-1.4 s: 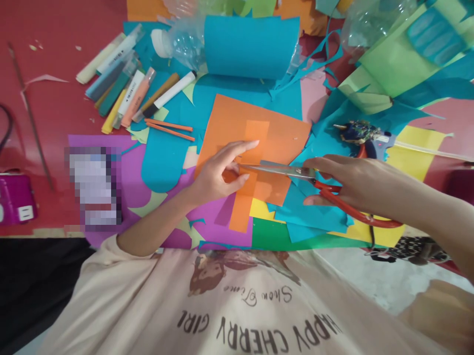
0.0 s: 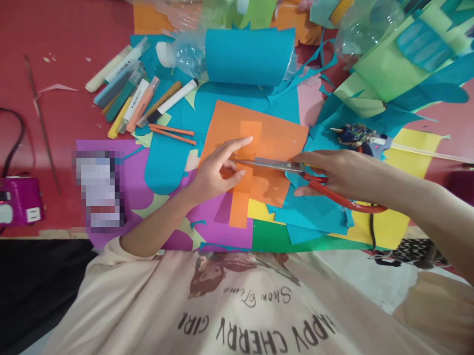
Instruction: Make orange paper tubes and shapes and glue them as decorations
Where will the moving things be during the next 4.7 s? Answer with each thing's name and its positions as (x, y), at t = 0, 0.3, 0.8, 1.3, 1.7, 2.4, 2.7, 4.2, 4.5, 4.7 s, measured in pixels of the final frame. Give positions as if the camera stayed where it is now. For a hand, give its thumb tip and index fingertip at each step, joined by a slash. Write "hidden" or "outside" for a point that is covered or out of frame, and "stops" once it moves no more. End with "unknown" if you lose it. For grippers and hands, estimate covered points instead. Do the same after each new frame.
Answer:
scissors with red and yellow handles: (302, 169) (303, 168) (303, 169) (265, 130) (240, 102) stops
small orange paper piece: (241, 197) (239, 197) (240, 197) (239, 197) (238, 191) (247, 184) (256, 173) (258, 165) stops
small orange paper piece: (250, 144) (248, 144) (248, 144) (244, 143) (234, 136) (242, 139) (243, 140) (242, 166) stops
left hand: (247, 174)/(252, 141) (245, 172)/(252, 140) (244, 171)/(251, 139) (244, 170)/(246, 137) (239, 160)/(236, 129) (243, 165)/(246, 136) (248, 173)/(248, 136) (238, 171)/(244, 161) (238, 175)/(248, 167) (238, 175)/(247, 166)
right hand: (290, 187)/(286, 167) (289, 187)/(286, 167) (289, 185)/(288, 166) (270, 144)/(264, 125) (256, 114)/(239, 97) (247, 189)/(248, 177) (254, 171)/(261, 166) (259, 170)/(250, 161) (258, 170)/(249, 161) (257, 171)/(246, 163)

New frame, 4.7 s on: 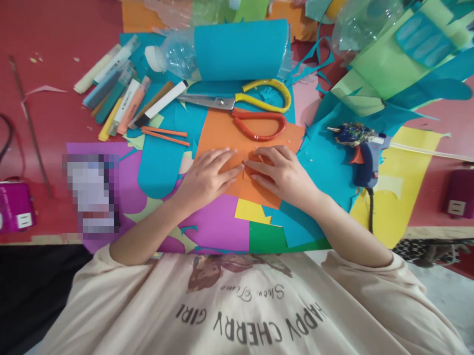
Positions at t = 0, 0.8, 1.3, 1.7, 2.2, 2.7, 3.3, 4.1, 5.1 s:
white marker pen: (161, 104) (161, 104) (161, 104) (161, 104) (161, 104) (161, 104) (161, 104) (159, 105) (244, 112)
black marker cap: (141, 120) (141, 120) (141, 120) (141, 120) (141, 120) (141, 120) (141, 120) (140, 121) (226, 109)
left hand: (233, 177)/(243, 167) (233, 178)/(245, 168) (232, 178)/(245, 167) (233, 178)/(244, 166) (234, 178)/(243, 164) (233, 178)/(245, 164) (234, 180)/(246, 171) (238, 185)/(246, 169) (240, 186)/(247, 170)
right hand: (253, 173)/(241, 165) (251, 176)/(242, 164) (251, 175)/(245, 162) (250, 175)/(246, 161) (246, 177)/(245, 161) (246, 176)/(244, 161) (247, 176)/(244, 162) (175, 115)/(178, 119) (236, 117)/(235, 112)

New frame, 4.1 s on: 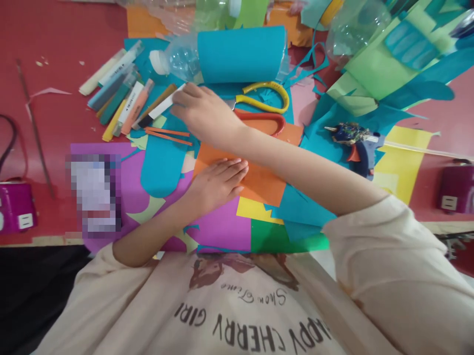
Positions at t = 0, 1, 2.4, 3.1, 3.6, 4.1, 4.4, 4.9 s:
white marker pen: (164, 105) (245, 112) (308, 131) (268, 170) (265, 170) (306, 168) (296, 163) (282, 169)
black marker cap: (146, 120) (228, 109) (223, 120) stops
left hand: (240, 184)/(247, 168) (241, 184)/(248, 169) (246, 190)/(251, 171) (236, 182)/(251, 175) (237, 182)/(250, 177) (243, 188)/(250, 178) (247, 193)/(251, 177) (247, 191)/(251, 176)
right hand: (178, 115)/(181, 119) (238, 117)/(236, 112) (298, 119)/(281, 117) (257, 176)/(251, 169) (252, 176)/(249, 166) (273, 161)/(271, 163) (273, 156)/(268, 159) (257, 166)/(259, 168)

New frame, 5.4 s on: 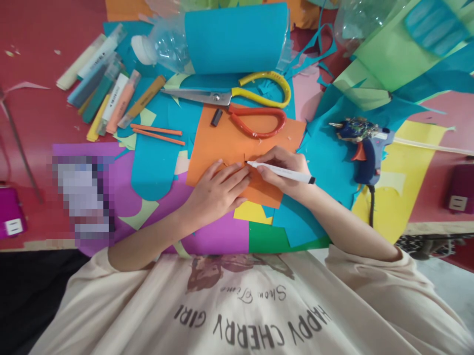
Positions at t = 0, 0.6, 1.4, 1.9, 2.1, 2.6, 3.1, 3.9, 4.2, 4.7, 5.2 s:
white marker pen: (280, 172) (280, 170) (288, 168) (295, 165) (295, 165) (300, 165) (306, 164) (280, 160) (283, 163) (285, 159) (263, 169)
right hand: (254, 167)/(256, 170) (254, 167)/(255, 168) (263, 159)/(266, 163) (267, 157)/(272, 163) (269, 158)/(274, 165) (271, 158)/(277, 167) (275, 156)/(280, 165) (260, 152)/(264, 162) (266, 155)/(267, 165) (266, 149)/(268, 160) (243, 166)/(243, 168)

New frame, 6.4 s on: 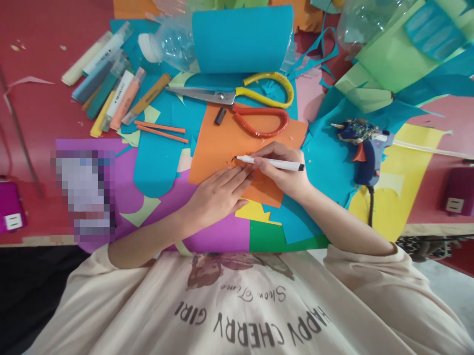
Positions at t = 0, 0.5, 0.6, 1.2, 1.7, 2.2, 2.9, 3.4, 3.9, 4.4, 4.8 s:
white marker pen: (270, 163) (273, 161) (269, 163) (275, 161) (279, 162) (284, 161) (290, 151) (301, 151) (288, 137) (281, 142) (268, 150)
black marker cap: (220, 115) (220, 115) (220, 115) (220, 115) (220, 115) (220, 115) (220, 115) (222, 116) (230, 129) (231, 137) (232, 149)
left hand: (246, 197)/(252, 174) (245, 197)/(253, 174) (246, 197)/(252, 175) (246, 196)/(252, 174) (246, 196)/(252, 175) (247, 196)/(252, 175) (254, 186)/(250, 176) (222, 132)/(225, 126) (232, 135)/(235, 123) (238, 138)/(237, 134) (252, 155)/(249, 147)
right hand: (249, 160)/(248, 162) (253, 156)/(254, 162) (250, 158)/(251, 163) (257, 155)/(259, 163) (263, 154)/(265, 163) (267, 154)/(268, 163) (283, 149)/(272, 139) (296, 144)/(286, 144) (297, 123)/(281, 136) (288, 133)/(277, 143) (270, 154)/(264, 149)

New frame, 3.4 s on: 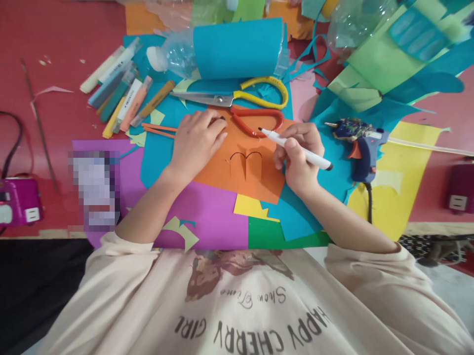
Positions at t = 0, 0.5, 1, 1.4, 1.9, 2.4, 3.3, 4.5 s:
white marker pen: (295, 148) (283, 136) (277, 140) (264, 148) (239, 124) (222, 111) (218, 115) (218, 115)
black marker cap: (221, 118) (227, 129) (229, 137) (230, 147) (202, 132) (195, 120) stops
small orange paper piece: (254, 167) (254, 167) (254, 167) (254, 167) (254, 167) (254, 166) (252, 161) (243, 160)
left hand: (222, 133)/(225, 127) (229, 134)/(232, 124) (235, 136)/(235, 134) (247, 152)/(246, 145) (229, 128)/(226, 129) (214, 116)/(209, 106) (252, 168)/(243, 176) (249, 160)/(255, 172)
right hand: (287, 140)/(281, 142) (289, 121)/(276, 134) (280, 130)/(272, 141) (264, 150)/(260, 147) (266, 144)/(259, 149) (259, 153)/(260, 158) (264, 148)/(268, 154) (244, 116)/(238, 102)

